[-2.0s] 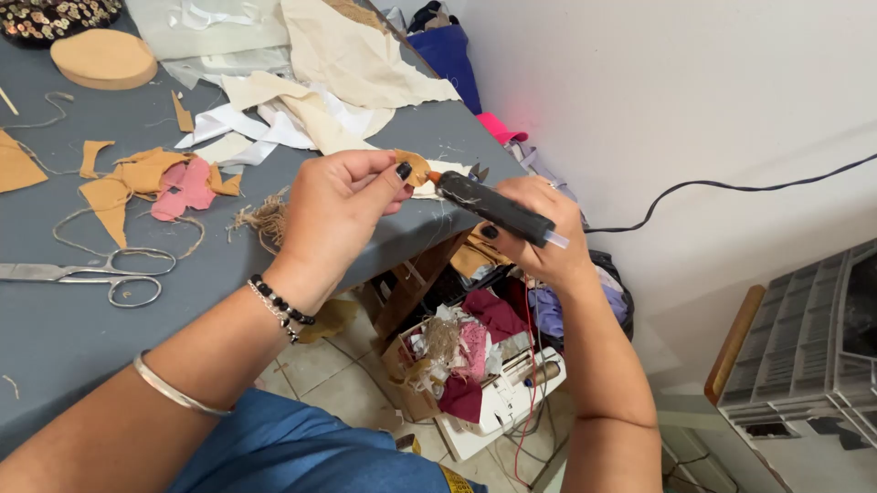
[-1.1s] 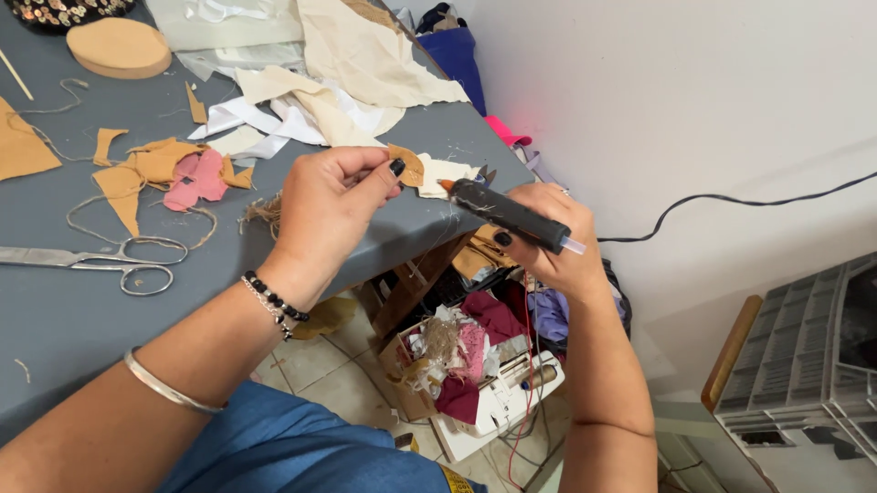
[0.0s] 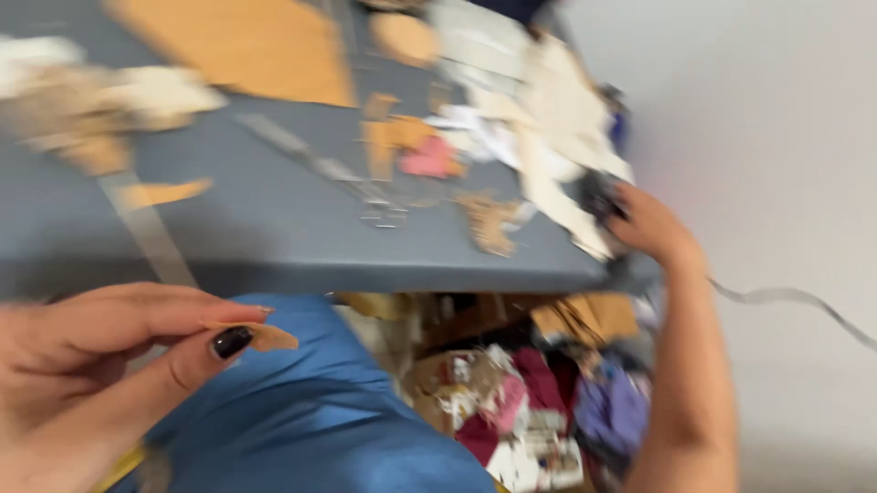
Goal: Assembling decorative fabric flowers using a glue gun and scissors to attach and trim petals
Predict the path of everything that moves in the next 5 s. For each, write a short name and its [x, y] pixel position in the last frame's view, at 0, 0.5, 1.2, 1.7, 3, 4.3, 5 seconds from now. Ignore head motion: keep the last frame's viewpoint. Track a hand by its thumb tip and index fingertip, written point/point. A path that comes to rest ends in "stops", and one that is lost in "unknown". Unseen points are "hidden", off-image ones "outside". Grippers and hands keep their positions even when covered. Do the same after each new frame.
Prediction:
tan fabric leaf: [260, 336] outside [63, 313] [214, 237] [231, 231] [193, 264] [177, 251]
burlap fabric flower on a stick: [75, 116] outside [249, 223] [338, 224] [286, 220] [194, 268] [163, 281]
left hand: [235, 335]/[258, 317] outside [32, 333]/[73, 337] [198, 263]/[215, 269] [249, 269]/[256, 243] [205, 313]/[209, 269] [209, 298]/[187, 238]
right hand: [610, 220]/[600, 196] [227, 304]/[210, 304] [257, 316]/[248, 309] [286, 318]/[276, 311] [256, 336]/[247, 326] [247, 366]/[235, 359] [239, 377]/[227, 372]

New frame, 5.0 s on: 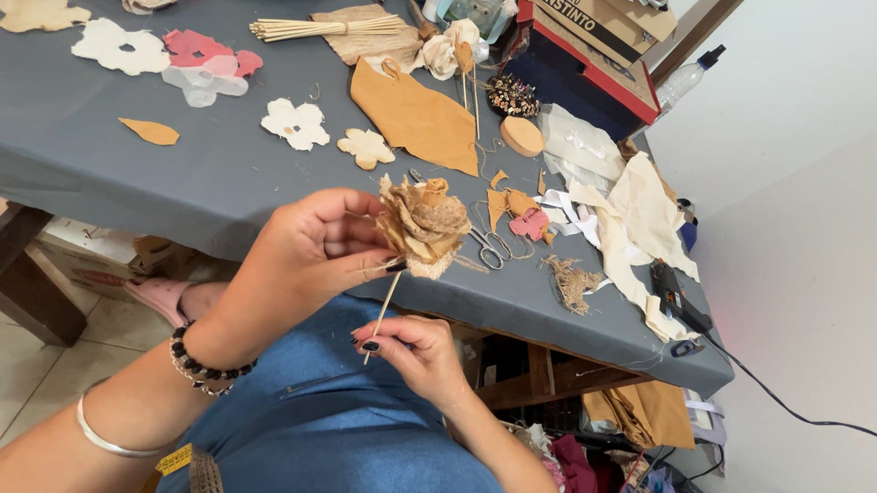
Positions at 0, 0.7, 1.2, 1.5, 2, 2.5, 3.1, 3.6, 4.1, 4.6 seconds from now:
tan fabric leaf: [384, 227] [377, 233] [372, 235] [369, 237] hidden hidden hidden hidden hidden hidden
burlap fabric flower on a stick: [422, 226] [418, 223] [409, 224] [411, 219] [413, 226] [414, 229] [414, 225] [414, 225] [400, 221] [383, 224]
left hand: [392, 263]/[391, 221] [392, 268]/[387, 217] [397, 284]/[387, 208] [387, 269]/[373, 197] [387, 285]/[376, 205] [356, 254]/[346, 191] [357, 269]/[362, 243] [379, 274]/[392, 264] [343, 249]/[359, 228] [327, 238]/[338, 210]

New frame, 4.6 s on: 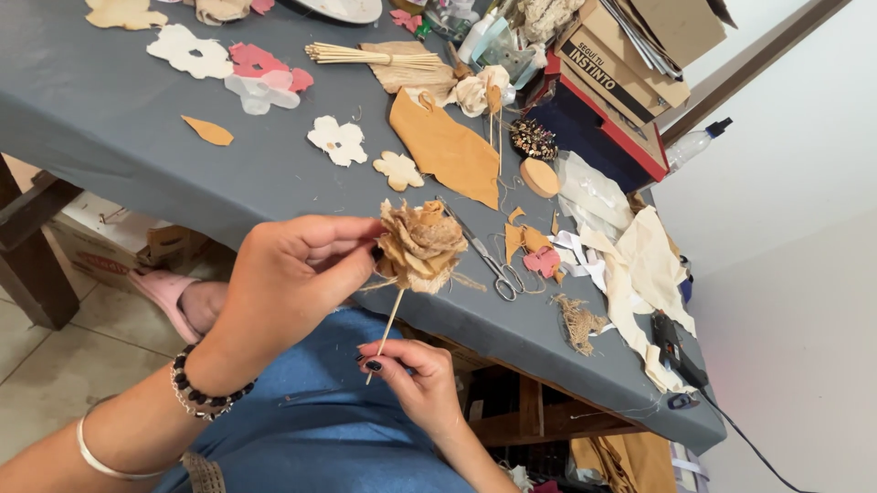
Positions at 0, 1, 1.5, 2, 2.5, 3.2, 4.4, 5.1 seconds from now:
tan fabric leaf: [208, 131] [208, 131] [208, 131] [208, 131] [213, 140] hidden [449, 383] [429, 407]
burlap fabric flower on a stick: [419, 246] [398, 202] [390, 197] [359, 200] stops
ragged tan fabric scrap: [532, 240] [532, 240] [532, 240] [532, 240] [532, 240] [532, 240] [532, 240] [572, 214]
left hand: [372, 254]/[384, 228] [341, 283]/[348, 243] [378, 273]/[370, 217] [297, 264]/[306, 221] [197, 146]/[217, 124] [329, 288]/[335, 293] [428, 377]/[439, 375] [400, 400]/[431, 389]
right hand: [373, 357]/[365, 351] [386, 339]/[370, 328] [395, 339]/[381, 324] [394, 339]/[377, 319] [459, 368]/[453, 336] [454, 395]/[458, 361] [554, 293]/[537, 301] [627, 196]/[612, 210]

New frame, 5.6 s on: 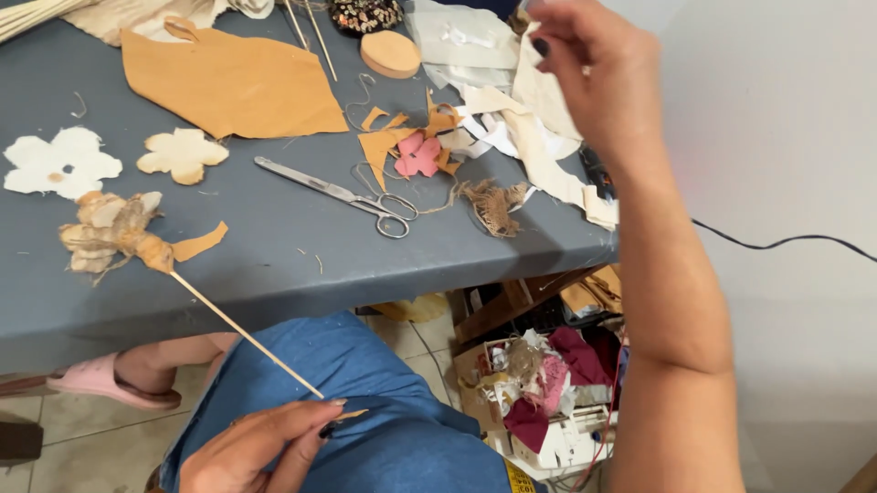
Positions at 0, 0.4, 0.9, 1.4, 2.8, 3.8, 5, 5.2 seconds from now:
black hot glue gun: [595, 167] [595, 167] [605, 173] [756, 208] [672, 290] [665, 271] [605, 176] [605, 176]
tan fabric leaf: [348, 415] [279, 416] [427, 332] [621, 221] [630, 241] [619, 233] [123, 362] [61, 405]
left hand: [319, 421]/[336, 406] [248, 446]/[276, 401] [460, 325]/[488, 318] [599, 215]/[611, 212] [599, 231]/[624, 237] [594, 225]/[617, 230] [105, 361]/[138, 336] [59, 396]/[89, 382]
right hand: [554, 41]/[532, 13] [676, 157]/[647, 141] [634, 207]/[629, 153] [725, 220]/[752, 209] [657, 319]/[675, 277] [650, 293]/[670, 268] [221, 354]/[217, 312] [267, 374]/[270, 327]

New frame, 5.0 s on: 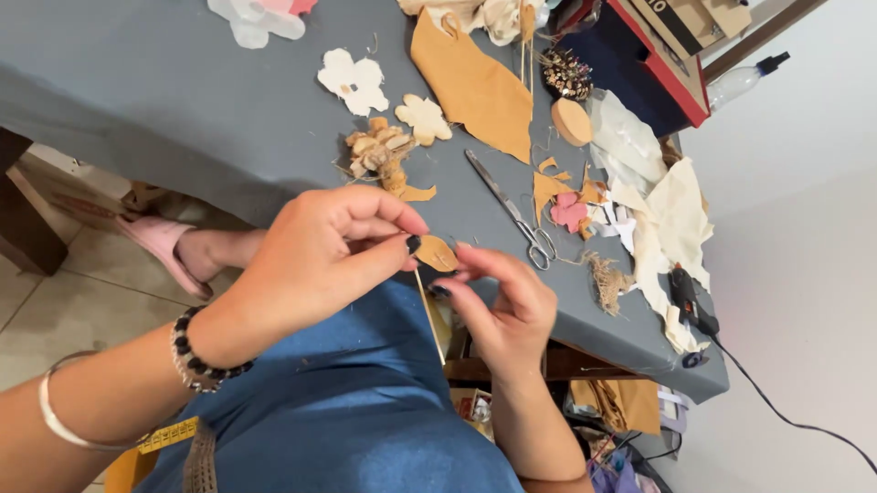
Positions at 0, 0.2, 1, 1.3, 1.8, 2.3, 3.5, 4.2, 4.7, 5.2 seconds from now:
tan fabric leaf: [434, 253] [377, 259] [446, 262] [483, 212] [536, 167] [533, 178] [537, 269] [546, 255] [558, 212] [545, 216]
burlap fabric flower on a stick: [381, 155] [381, 155] [557, 139] [586, 147] [595, 135] [577, 147] [640, 144] [622, 136] [566, 119] [545, 187]
left hand: [404, 244]/[424, 238] [354, 251]/[372, 252] [423, 250]/[451, 245] [470, 193]/[487, 167] [549, 141]/[549, 115] [548, 137]/[552, 110] [534, 247]/[541, 241] [524, 242]/[545, 241] [512, 249]/[526, 242] [498, 253]/[493, 164]
right hand: [439, 282]/[463, 251] [439, 315]/[449, 280] [484, 287]/[464, 277] [495, 282]/[480, 269] [500, 279]/[480, 272] [490, 285]/[475, 275] [541, 279]/[550, 258] [562, 274]/[565, 251] [581, 218]/[569, 217] [561, 207]/[534, 184]

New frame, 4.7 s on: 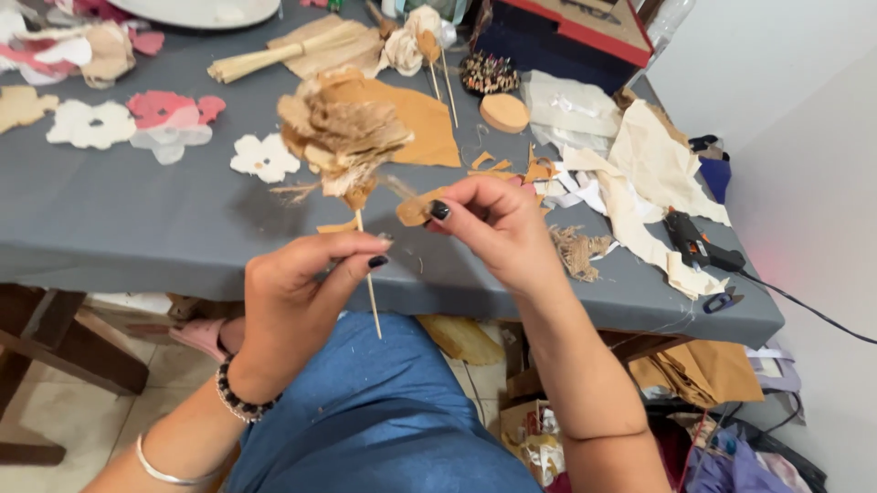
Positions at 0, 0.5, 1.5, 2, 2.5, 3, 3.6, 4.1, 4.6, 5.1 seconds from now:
tan fabric leaf: [418, 210] [410, 217] [395, 231] hidden hidden hidden hidden hidden hidden hidden
burlap fabric flower on a stick: [344, 134] [385, 192] [391, 177] [410, 203] [387, 217] [377, 228] [359, 220] [360, 226] [360, 223] [371, 228]
left hand: [374, 256]/[381, 246] [382, 264]/[342, 189] [389, 264]/[382, 242] [395, 272]/[393, 251] [390, 286]/[379, 262] [388, 305]/[377, 282] [382, 301]/[371, 272] [373, 301]/[364, 277] [371, 297]/[360, 277] [384, 307]/[380, 289]
right hand: [439, 207]/[435, 210] [415, 204]/[397, 193] [410, 237]/[406, 211] [398, 258]/[403, 232] [386, 273]/[393, 249] [403, 260]/[408, 254] [385, 265]/[386, 246] [364, 276]/[362, 265] [366, 274]/[368, 270] [372, 277]/[368, 272]

